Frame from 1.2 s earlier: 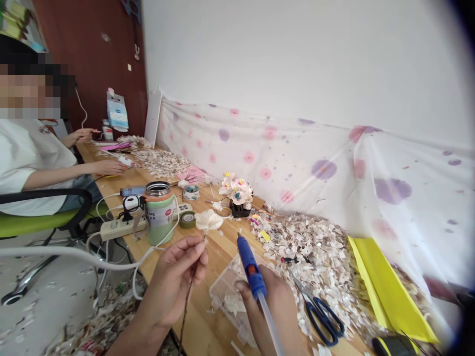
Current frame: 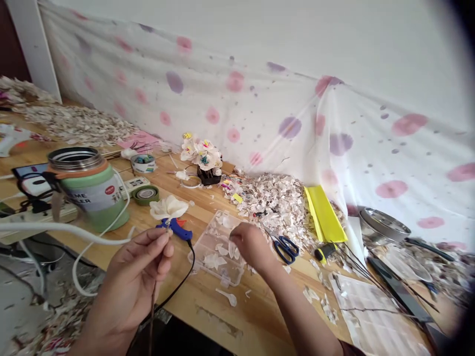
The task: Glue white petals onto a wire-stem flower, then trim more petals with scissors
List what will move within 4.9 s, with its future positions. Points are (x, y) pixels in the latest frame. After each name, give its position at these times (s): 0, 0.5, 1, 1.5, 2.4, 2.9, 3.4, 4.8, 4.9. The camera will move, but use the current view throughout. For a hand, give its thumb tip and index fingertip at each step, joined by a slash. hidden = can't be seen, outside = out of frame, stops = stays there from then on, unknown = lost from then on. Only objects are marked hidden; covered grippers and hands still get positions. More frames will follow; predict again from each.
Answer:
white flower on wire stem: (168, 211) (186, 210) (192, 212) (199, 214) (194, 211) (192, 211) (191, 211) (217, 220) (218, 220)
white petal: hidden hidden (231, 244) (229, 225) hidden hidden hidden hidden hidden
left hand: (178, 244)/(170, 236) (195, 238)/(186, 233) (196, 238)/(189, 235) (203, 235)/(198, 234) (199, 235)/(192, 232) (196, 233)/(189, 231) (196, 232)/(189, 231) (218, 236)/(213, 237) (218, 235)/(212, 237)
right hand: (234, 235)/(232, 240) (227, 262)/(223, 269) (231, 237)/(230, 242) (226, 227)/(228, 227) (229, 244)/(225, 248) (217, 256)/(222, 258) (217, 260)/(214, 266) (228, 229)/(217, 233) (228, 227)/(223, 230)

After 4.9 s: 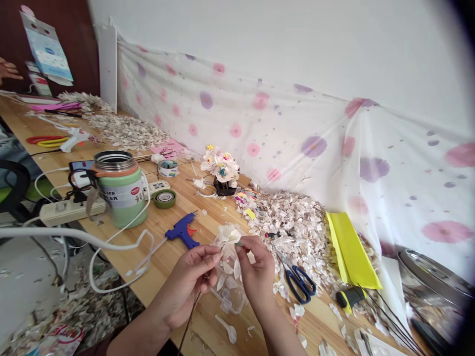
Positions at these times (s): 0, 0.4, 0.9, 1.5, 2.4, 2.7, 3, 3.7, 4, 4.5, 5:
white flower on wire stem: (228, 237) (229, 239) (224, 233) (211, 222) (225, 215) (228, 220) (229, 222) stops
white petal: (235, 246) (229, 255) (238, 245) hidden hidden hidden hidden hidden hidden hidden hidden
left hand: (226, 255)/(220, 255) (226, 256)/(221, 255) (219, 251)/(214, 248) (207, 245)/(206, 239) (224, 232)/(219, 230) (225, 239)/(221, 236) stops
right hand: (238, 247)/(232, 249) (226, 252)/(230, 258) (241, 244)/(244, 249) (256, 253)/(256, 258) (276, 245)/(272, 259) (268, 251)/(272, 261) (262, 256)/(262, 252) (248, 239)/(240, 238) (235, 249)/(231, 253) (236, 267)/(224, 265) (234, 259)/(232, 265)

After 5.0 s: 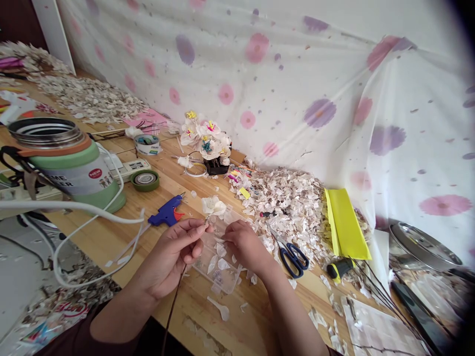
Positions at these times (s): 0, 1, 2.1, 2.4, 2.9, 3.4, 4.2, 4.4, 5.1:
white flower on wire stem: (213, 209) (212, 208) (227, 221) (227, 221) (228, 222) (230, 223) (234, 227) stops
white petal: hidden hidden (231, 229) (233, 229) (233, 230) (234, 233) (239, 234) stops
left hand: (209, 229)/(204, 227) (206, 229)/(202, 226) (227, 238)/(222, 235) (227, 239)/(222, 235) (229, 235)/(223, 240) (233, 235)/(224, 245) (231, 238)/(222, 252) (232, 239)/(223, 252) (232, 241)/(228, 244)
right hand: (227, 242)/(224, 248) (232, 237)/(229, 244) (241, 230)/(239, 241) (244, 230)/(242, 239) (245, 231)/(240, 241) (245, 233)/(240, 244) (240, 237)/(245, 230) (242, 237)/(245, 231) (242, 238)/(247, 227)

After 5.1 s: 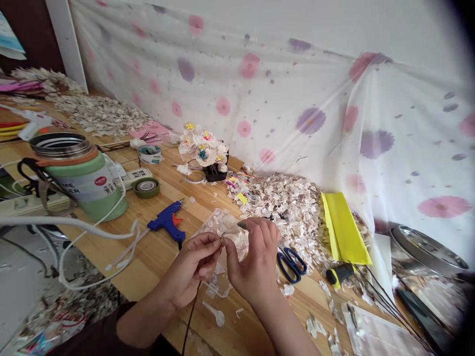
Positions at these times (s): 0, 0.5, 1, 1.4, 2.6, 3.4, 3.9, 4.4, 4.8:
white flower on wire stem: (226, 227) (217, 217) (219, 225) (221, 227) (155, 262) (206, 195) (207, 190) (219, 196) (220, 194)
left hand: (224, 242)/(221, 246) (216, 233)/(214, 238) (214, 242)/(213, 243) (217, 245)/(217, 248) (167, 265)/(151, 247) (206, 197)/(203, 189) (209, 196)/(206, 188) (213, 200)/(213, 197) (212, 198)/(212, 195)
right hand: (234, 239)/(238, 228) (245, 245)/(234, 248) (224, 260)/(210, 243) (225, 260)/(211, 246) (237, 266)/(240, 281) (284, 207)/(279, 219) (256, 210)/(255, 219) (250, 235)/(243, 235) (241, 239)/(236, 237)

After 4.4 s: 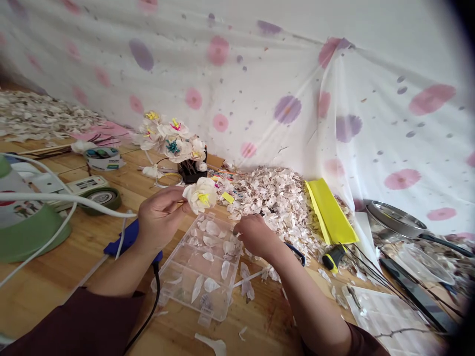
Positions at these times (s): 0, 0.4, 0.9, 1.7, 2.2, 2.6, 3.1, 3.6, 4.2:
white flower on wire stem: (200, 197) (202, 194) (200, 189) (199, 186) (148, 137) (46, 135) outside hidden hidden
blue hot glue gun: (128, 240) (128, 240) (128, 240) (128, 240) (128, 240) (128, 240) (84, 263) (104, 233) hidden
white petal: hidden hidden (230, 248) (211, 247) (213, 227) hidden hidden hidden hidden
left hand: (194, 203)/(193, 198) (193, 201)/(192, 196) (192, 198)/(190, 198) (192, 196)/(188, 193) (155, 156)/(149, 156) (55, 181)/(59, 180) outside/(0, 274) unknown
right hand: (242, 237)/(235, 237) (233, 243)/(227, 242) (229, 242)/(226, 244) (211, 244)/(220, 247) (219, 226)/(217, 233) (216, 238)/(210, 241) (127, 267)/(144, 241) (152, 230)/(153, 226) unknown

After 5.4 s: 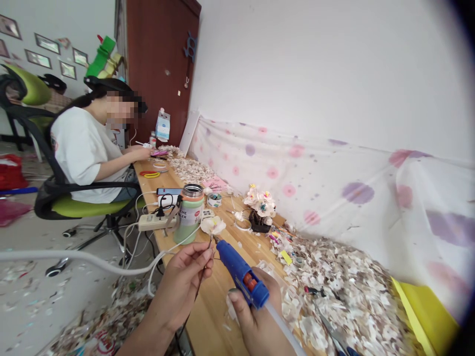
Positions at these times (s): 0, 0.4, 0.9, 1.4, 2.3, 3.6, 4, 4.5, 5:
white flower on wire stem: (213, 226) (208, 226) (197, 226) (213, 237) (232, 247) (266, 275) stops
blue hot glue gun: (241, 272) (252, 267) (208, 275) (212, 279) stops
white petal: hidden hidden hidden hidden (258, 327) (270, 284) stops
left hand: (215, 251)/(210, 246) (211, 251)/(205, 245) (198, 259)/(193, 247) (215, 271)/(210, 256) (232, 283)/(228, 268) (269, 304)/(262, 296) stops
right hand: (237, 293)/(237, 297) (245, 279)/(245, 292) (198, 288)/(213, 273) (261, 282)/(263, 286) (270, 331)/(260, 329) (273, 282)/(271, 291) (278, 284)/(272, 288) (278, 283)/(274, 288) (278, 285)/(276, 287)

